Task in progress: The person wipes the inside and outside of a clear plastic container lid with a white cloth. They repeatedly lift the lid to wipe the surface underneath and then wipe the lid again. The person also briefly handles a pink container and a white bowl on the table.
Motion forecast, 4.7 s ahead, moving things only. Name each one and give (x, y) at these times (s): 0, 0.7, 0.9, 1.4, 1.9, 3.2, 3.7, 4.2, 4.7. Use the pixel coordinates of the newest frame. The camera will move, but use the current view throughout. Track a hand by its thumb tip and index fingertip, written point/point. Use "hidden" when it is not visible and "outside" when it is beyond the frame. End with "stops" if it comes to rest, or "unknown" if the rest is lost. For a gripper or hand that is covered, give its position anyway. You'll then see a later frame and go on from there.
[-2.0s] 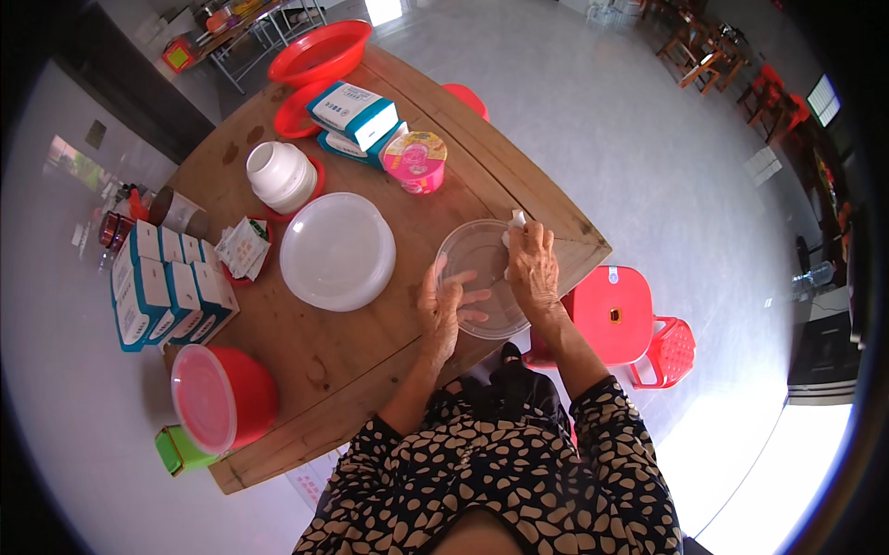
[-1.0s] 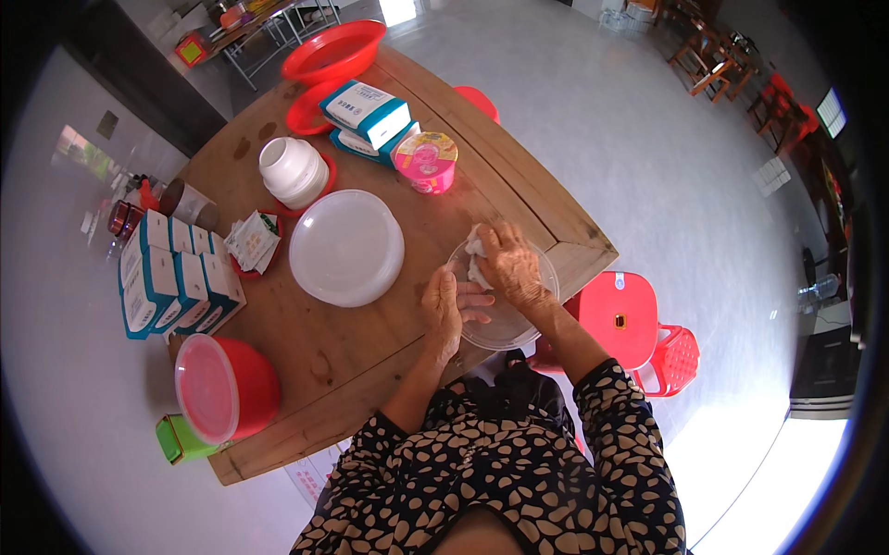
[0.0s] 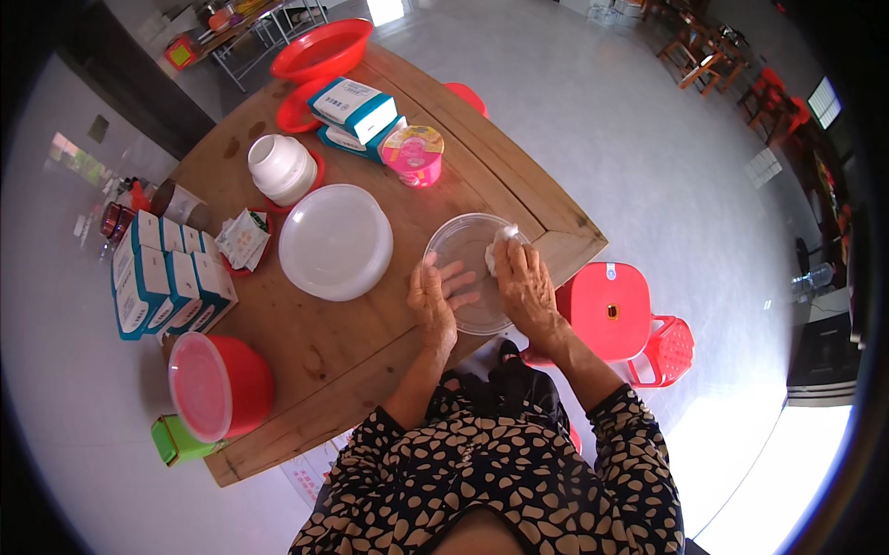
crumpled white cloth: (501, 244) (507, 254) (502, 298) (514, 277) (472, 295) (421, 278) (438, 242) (472, 221) (446, 303)
left hand: (430, 266)/(435, 255) (426, 270)/(430, 256) (425, 270)/(431, 256) (424, 270)/(430, 257) (422, 270)/(428, 255) (399, 268)/(434, 250) (423, 265)/(434, 249) stops
right hand: (504, 277)/(500, 242) (513, 275)/(512, 261) (506, 321)/(508, 311) (519, 299)/(516, 282) (489, 314)/(479, 295) (434, 297)/(418, 264) (453, 269)/(442, 223) (471, 252)/(473, 215) (468, 333)/(445, 312)

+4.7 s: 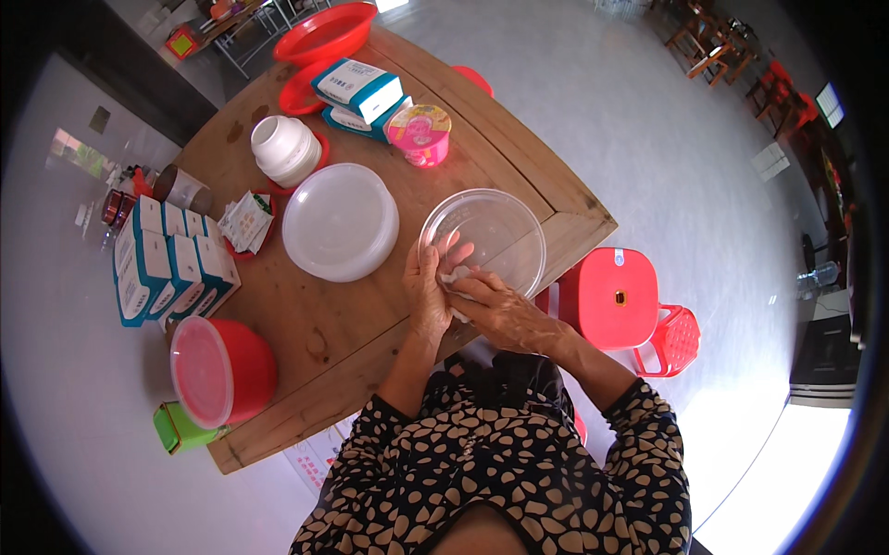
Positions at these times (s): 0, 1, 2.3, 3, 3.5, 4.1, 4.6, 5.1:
clear round plastic lid: (482, 250) (481, 254) (502, 223) (491, 233) (481, 236) (474, 239) (471, 247) (477, 255)
crumpled white cloth: (453, 284) (511, 246) (470, 235) (437, 239) (505, 184) (495, 189) (443, 246) (443, 236)
left hand: (427, 246)/(434, 230) (439, 248)/(432, 231) (474, 269)/(468, 249) (466, 282)/(452, 245) (472, 276)/(454, 227) (465, 279)/(446, 223) (416, 243)/(440, 221) (457, 273)/(448, 221)
right hand: (475, 315)/(452, 293) (503, 282)/(504, 257) (457, 288)/(463, 234) (448, 274)/(440, 240) (496, 202)/(501, 177) (493, 214)/(493, 180) (455, 283)/(441, 250) (452, 262)/(441, 238)

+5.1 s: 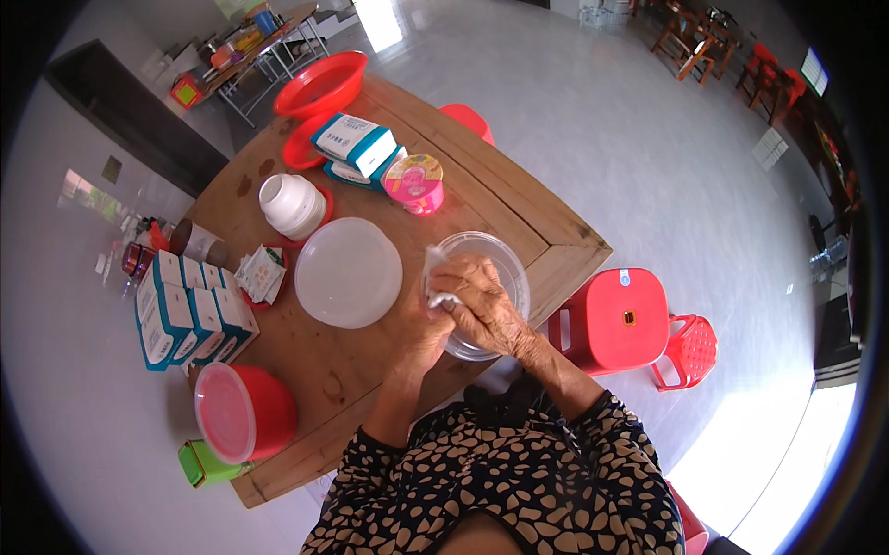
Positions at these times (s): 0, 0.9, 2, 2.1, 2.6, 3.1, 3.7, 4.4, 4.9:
clear round plastic lid: (475, 296) (471, 276) (463, 286) (461, 288) (452, 309) (458, 297) (461, 298) (461, 307) (457, 305)
crumpled white cloth: (440, 282) (428, 281) (443, 242) (471, 238) (447, 268) (488, 255) (450, 252) (502, 297) (442, 260)
left hand: (457, 315)/(446, 266) (459, 327)/(443, 280) (451, 326)/(427, 272) (452, 326)/(428, 273) (449, 318)/(443, 270) (452, 322)/(434, 272) (447, 321)/(425, 275) (441, 313)/(429, 284) (438, 309)/(429, 283)
right hand: (451, 305)/(439, 283) (439, 317)/(423, 286) (438, 277)/(432, 241) (459, 257)/(453, 230) (446, 291)/(434, 263) (489, 251)/(489, 226) (450, 283)/(443, 252) (503, 321)/(504, 289) (452, 265)/(448, 247)

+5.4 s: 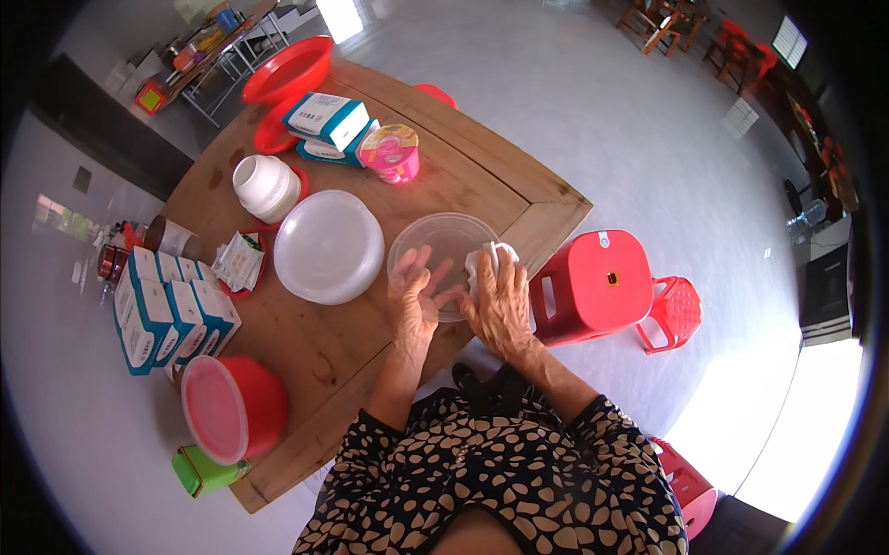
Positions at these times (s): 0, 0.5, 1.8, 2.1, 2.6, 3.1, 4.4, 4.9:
clear round plastic lid: (446, 266) (447, 267) (457, 269) (457, 270) (456, 267) (461, 270) stops
crumpled white cloth: (488, 262) (477, 265) (449, 250) (451, 255) (411, 288) (438, 216) (478, 227) (505, 294)
left hand: (426, 270)/(412, 251) (428, 270)/(412, 249) (426, 263)/(428, 250) (404, 262)/(418, 250) (386, 267)/(418, 243) (393, 261)/(422, 243) (406, 259)/(424, 249) (403, 265)/(418, 250)
right hand: (466, 298)/(484, 251) (468, 302)/(463, 264) (453, 278)/(444, 240) (460, 277)/(446, 246) (426, 310)/(402, 284) (442, 233)/(431, 207) (477, 248)/(474, 218) (494, 326)/(494, 294)

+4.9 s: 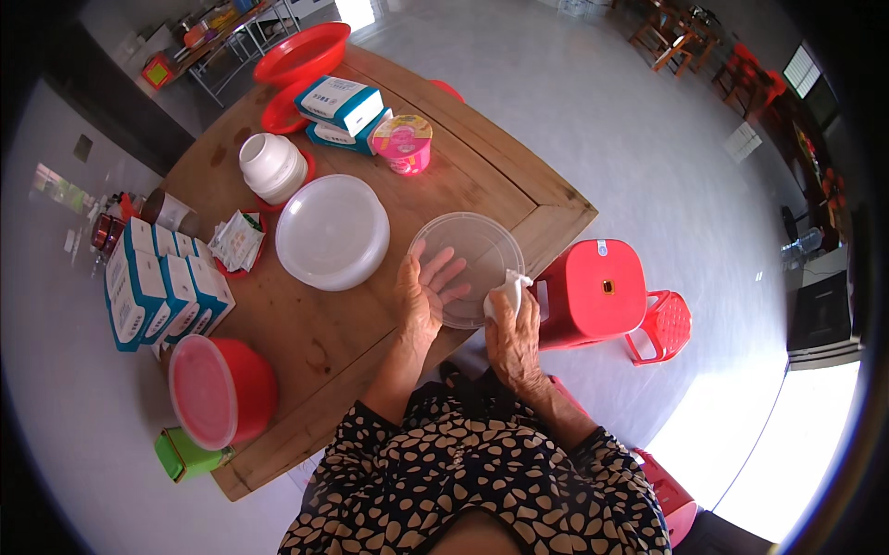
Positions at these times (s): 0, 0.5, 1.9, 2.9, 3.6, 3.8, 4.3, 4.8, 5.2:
clear round plastic lid: (467, 271) (464, 264) (456, 260) (467, 253) (434, 280) (365, 299) (197, 391) (207, 391) (199, 391)
crumpled white cloth: (507, 293) (509, 274) (491, 194) (473, 196) (487, 199) (491, 200) (502, 203) stops
left hand: (408, 256)/(422, 243) (394, 257)/(416, 237) (408, 258)/(422, 236) (423, 270)/(433, 247) (474, 327)/(485, 302) (413, 367)/(413, 346) (231, 454)/(219, 437) (235, 445)/(225, 432) (226, 450)/(208, 434)
right hand: (493, 324)/(497, 292) (500, 299)/(498, 267) (495, 211)/(486, 192) (486, 224)/(467, 199) (464, 209)/(445, 205) (413, 218)/(388, 204) (220, 323)/(204, 309) (225, 335)/(212, 324) (215, 329)/(207, 312)

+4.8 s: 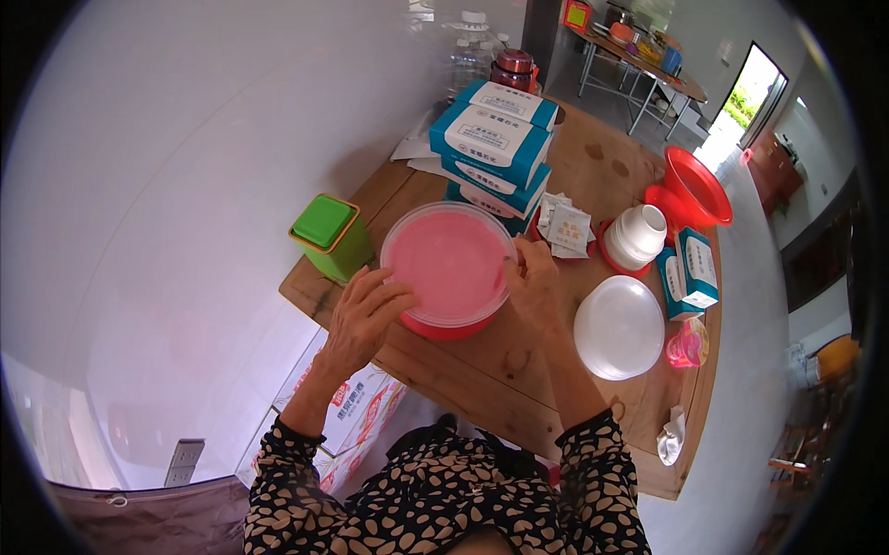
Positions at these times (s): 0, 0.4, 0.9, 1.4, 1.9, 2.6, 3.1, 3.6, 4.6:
crumpled white cloth: (672, 437) (672, 437) (672, 437) (672, 437) (672, 437) (686, 446) (652, 455) (676, 439) (647, 401)
clear round plastic lid: (620, 327) (620, 327) (620, 327) (618, 324) (629, 321) (639, 414) (645, 431) (642, 432) (638, 437)
left hand: (396, 310)/(412, 298) (398, 310)/(415, 288) (564, 332)/(564, 299) (581, 327)/(579, 295) (595, 330)/(593, 290) (617, 410)/(615, 396) (632, 417)/(629, 402) (629, 420)/(629, 404) (628, 413)/(632, 393)
right hand: (509, 263)/(510, 243) (519, 257)/(527, 239) (656, 353)/(667, 345) (637, 352)/(653, 339) (639, 351)/(657, 339) (673, 444)/(692, 438) (623, 472)/(645, 455) (658, 444)/(670, 435) (625, 413)/(645, 398)

